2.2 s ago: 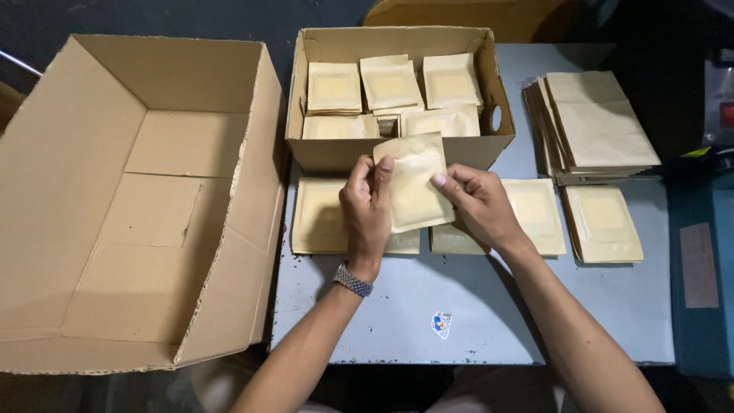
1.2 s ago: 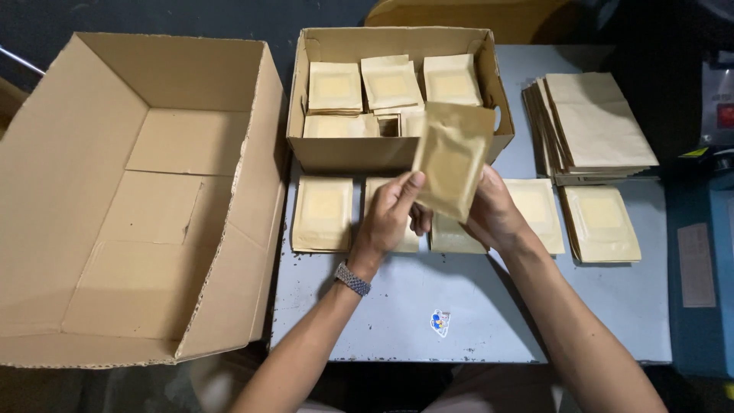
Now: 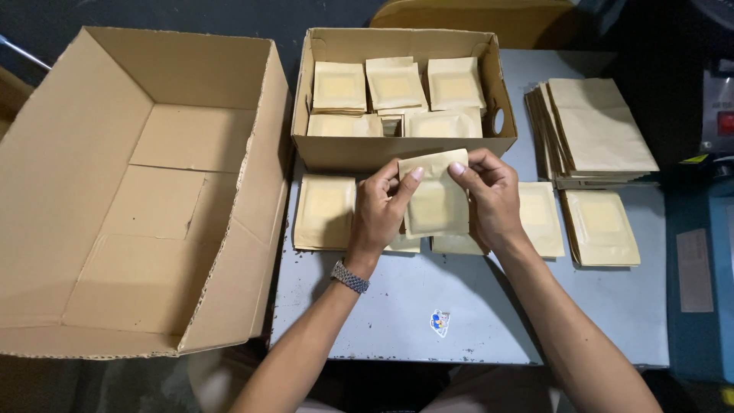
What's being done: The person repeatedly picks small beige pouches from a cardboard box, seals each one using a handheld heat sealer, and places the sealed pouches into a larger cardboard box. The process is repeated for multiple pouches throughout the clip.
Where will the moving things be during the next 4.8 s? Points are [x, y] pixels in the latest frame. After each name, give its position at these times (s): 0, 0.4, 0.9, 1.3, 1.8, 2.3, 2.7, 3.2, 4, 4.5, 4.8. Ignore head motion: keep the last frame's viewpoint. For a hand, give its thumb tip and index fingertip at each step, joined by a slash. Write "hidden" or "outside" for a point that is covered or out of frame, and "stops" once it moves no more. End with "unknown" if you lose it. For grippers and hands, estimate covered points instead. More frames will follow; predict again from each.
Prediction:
small beige paper pouch: [435, 194] [441, 198] [439, 205] [446, 205] [441, 206] [442, 204] [440, 202] [415, 188] [440, 146] [462, 190] [565, 186]
left hand: [417, 174]/[412, 190] [424, 177]/[420, 194] [433, 181]/[427, 190] [422, 176]/[421, 191] [422, 172]/[431, 175] [423, 176]/[425, 180] [423, 173]/[421, 185] [389, 157]/[394, 170] [410, 167]/[409, 165] [415, 190]/[434, 154] [454, 216]/[464, 185]
right hand: [449, 165]/[453, 166] [436, 171]/[447, 173] [434, 179]/[443, 180] [437, 174]/[444, 172] [459, 159]/[437, 160] [465, 154]/[438, 148] [443, 175]/[450, 180] [419, 189]/[419, 192] [459, 168]/[462, 156] [491, 160]/[468, 147] [573, 172]/[588, 145]

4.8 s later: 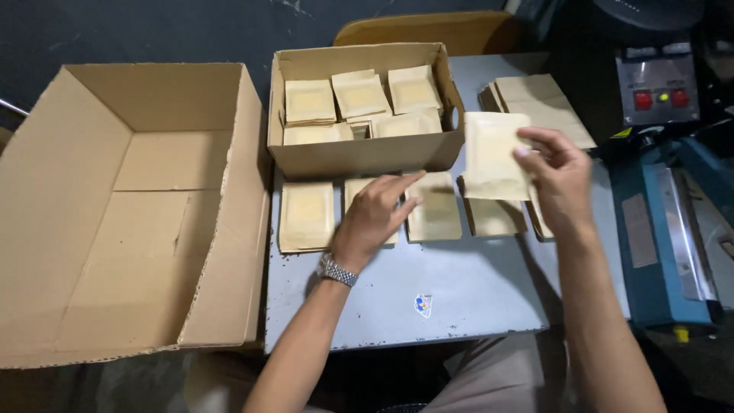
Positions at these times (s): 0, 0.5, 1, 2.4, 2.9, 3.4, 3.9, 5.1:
small beige paper pouch: [497, 156] [581, 188] [551, 200] stops
small beige paper pouch: [360, 95] [360, 95] [360, 95] [360, 95] [360, 95] [349, 99] [407, 95] [392, 181]
left hand: [420, 202]/[425, 173] [432, 223]/[437, 195] [432, 221]/[432, 191] [351, 167]/[342, 147] [348, 169]/[339, 146] [342, 169]/[336, 149] [342, 155]/[340, 149] [341, 164]/[350, 176]
right hand: [514, 151]/[522, 127] [609, 178]/[613, 163] [581, 192]/[592, 185] [513, 155]/[529, 126] [363, 107]/[354, 94] [353, 127]/[346, 106] [435, 75]/[439, 48] [416, 156]/[409, 142]

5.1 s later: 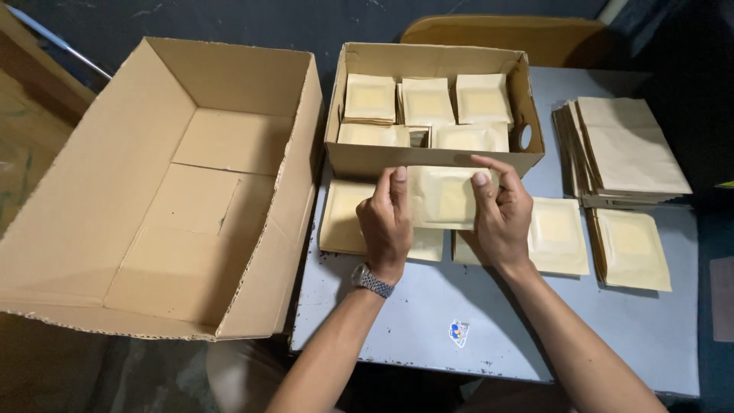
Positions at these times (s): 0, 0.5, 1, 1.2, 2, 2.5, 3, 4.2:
small beige paper pouch: [450, 197] [453, 199] [454, 202] [452, 197] [480, 177] [483, 174] [462, 185] [460, 190]
left hand: [401, 174]/[407, 187] [421, 173]/[412, 188] [422, 175]/[414, 188] [416, 173]/[410, 185] [451, 206]/[439, 180] [448, 195]/[439, 172] [422, 173]/[419, 196] [410, 170]/[414, 186]
right hand: [482, 176]/[477, 159] [482, 179]/[476, 164] [506, 175]/[485, 186] [504, 156]/[463, 172] [498, 159]/[495, 173] [505, 159]/[503, 173] [484, 169]/[486, 182] [479, 176]/[487, 187]

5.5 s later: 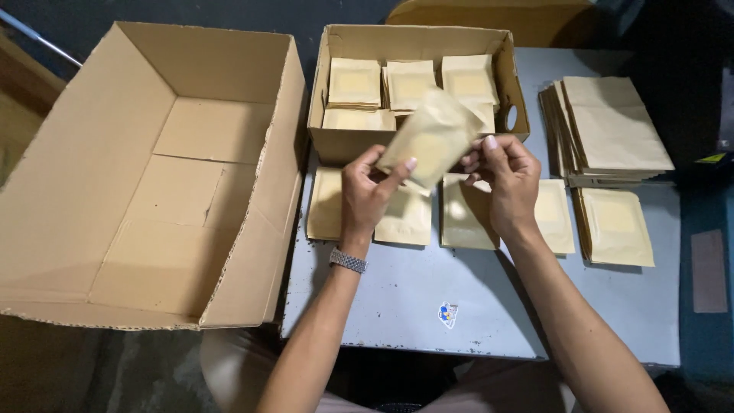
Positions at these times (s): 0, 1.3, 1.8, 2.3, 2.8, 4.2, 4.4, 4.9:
small beige paper pouch: [430, 140] [452, 176] [569, 220] outside outside outside stops
left hand: [416, 165]/[402, 170] [434, 169]/[423, 178] [550, 216]/[541, 204] [728, 291]/[703, 275] outside/[709, 257] outside [723, 271]/outside [719, 272]/outside
right hand: [489, 138]/[477, 146] [672, 282]/[642, 280] unknown

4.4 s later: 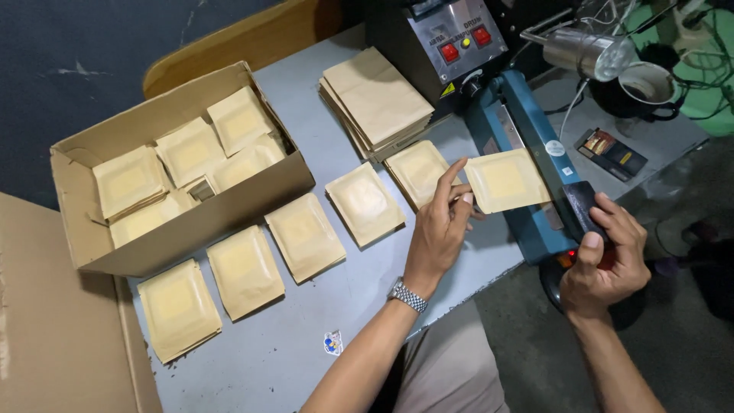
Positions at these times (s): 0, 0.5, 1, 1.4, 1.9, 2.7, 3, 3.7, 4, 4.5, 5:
small beige paper pouch: [506, 181] [505, 182] [504, 183] [504, 184] [503, 184] [482, 175] [481, 198] [502, 187] [503, 185] [503, 187] [498, 189]
teal heat sealer lever with black handle: [553, 158] [551, 161] [549, 163] [549, 166] [549, 166] [556, 160] [557, 159] [553, 157] [549, 165] [545, 171] [540, 175]
left hand: [466, 197]/[465, 159] [461, 201]/[463, 161] [461, 201]/[461, 162] [463, 209]/[474, 171] [466, 215]/[484, 179] [458, 196]/[449, 184] [455, 193]/[437, 161] [493, 221]/[480, 176] [497, 217]/[486, 173] [490, 216]/[464, 163] [473, 207]/[455, 161]
right hand: [592, 234]/[596, 213] [591, 236]/[593, 214] [593, 235]/[594, 214] [593, 239]/[594, 215] [595, 238]/[594, 215] [625, 216]/[627, 191] [623, 212]/[623, 188] [623, 212]/[621, 190] [602, 232]/[602, 207] [594, 239]/[591, 220] [589, 245]/[588, 221]

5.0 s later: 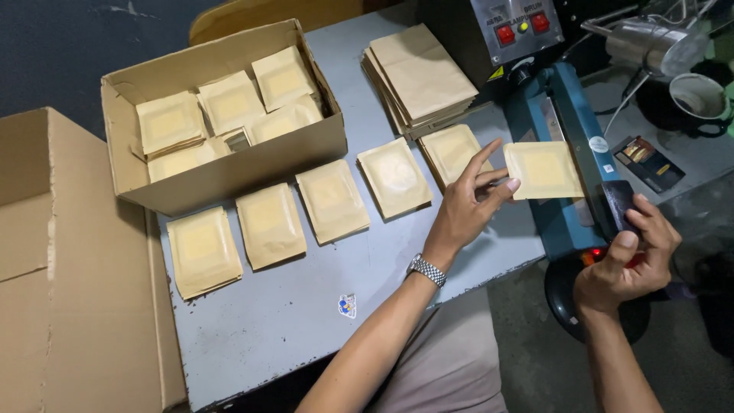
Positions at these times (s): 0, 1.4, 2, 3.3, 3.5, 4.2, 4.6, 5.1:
small beige paper pouch: [542, 170] [543, 171] [543, 169] [554, 170] [555, 169] [501, 143] [400, 179] [313, 193]
teal heat sealer lever with black handle: [595, 154] [595, 157] [594, 156] [607, 153] [608, 152] [632, 133] stops
left hand: [516, 182]/[500, 140] [509, 180]/[493, 136] [513, 186]/[497, 137] [537, 196]/[535, 161] [539, 197]/[538, 165] [477, 176]/[455, 141] [415, 216]/[339, 172] [279, 188]/[288, 182]
right hand: [627, 235]/[627, 214] [630, 238]/[632, 216] [628, 236]/[630, 214] [642, 232]/[638, 214] [644, 232]/[638, 214] [695, 219]/[719, 195] [456, 202]/[454, 169] [287, 172]/[301, 168]

